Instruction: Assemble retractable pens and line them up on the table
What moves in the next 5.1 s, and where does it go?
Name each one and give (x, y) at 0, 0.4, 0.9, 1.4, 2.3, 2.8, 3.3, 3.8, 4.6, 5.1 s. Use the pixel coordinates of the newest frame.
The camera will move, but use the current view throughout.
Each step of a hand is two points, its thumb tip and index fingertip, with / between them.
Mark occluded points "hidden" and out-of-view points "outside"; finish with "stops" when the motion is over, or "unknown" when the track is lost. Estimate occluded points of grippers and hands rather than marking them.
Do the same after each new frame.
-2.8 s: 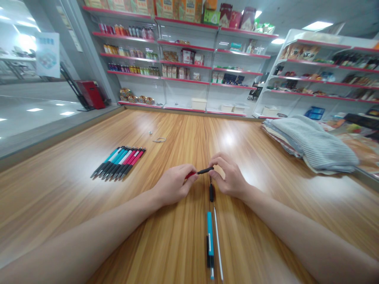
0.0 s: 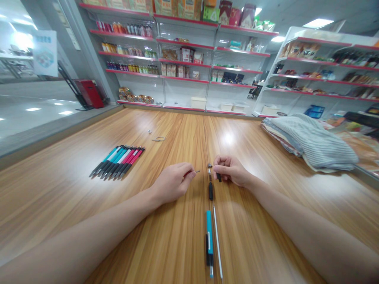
black pen grip: (219, 176) (215, 185) (218, 194) (230, 199) (260, 213) (246, 202) (217, 190) (218, 191) (221, 193) (218, 194)
right hand: (214, 169)/(217, 169) (215, 184)/(213, 182) (221, 199)/(220, 191) (222, 191)/(217, 184) (257, 210)/(259, 212) (246, 196)/(246, 202) (218, 186)/(215, 188) (219, 190)/(216, 190) (218, 190)/(217, 189) (219, 191)/(215, 192)

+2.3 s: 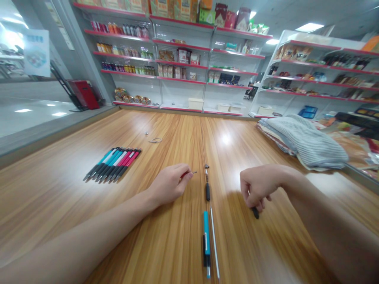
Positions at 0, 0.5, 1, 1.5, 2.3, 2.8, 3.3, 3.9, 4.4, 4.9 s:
black pen grip: (255, 212) (242, 201) (214, 191) (214, 192) (217, 193) (214, 194) stops
right hand: (253, 209)/(255, 211) (241, 196)/(241, 202) (215, 187)/(212, 189) (215, 190)/(212, 191) (214, 191)/(213, 189) (215, 191)/(211, 193) (215, 192)/(212, 194) (215, 193)/(212, 194) (215, 190)/(214, 193) (214, 189)/(214, 190)

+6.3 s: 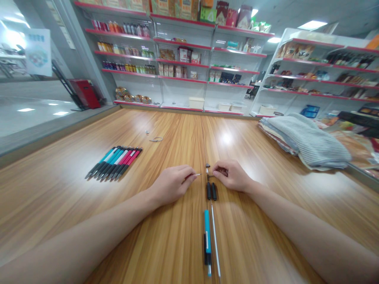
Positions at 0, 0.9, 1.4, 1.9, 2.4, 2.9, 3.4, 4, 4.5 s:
right hand: (215, 174)/(213, 174) (219, 177)/(215, 177) (218, 177)/(213, 177) (217, 175)/(211, 176) (218, 177)/(213, 178) (217, 177)/(212, 179) (217, 177)/(212, 179) (219, 180)/(214, 182) (219, 187)/(217, 185)

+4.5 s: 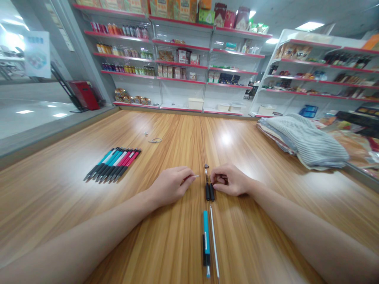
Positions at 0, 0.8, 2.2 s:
right hand: (217, 187)/(216, 185) (218, 189)/(221, 187) (212, 178)/(212, 178)

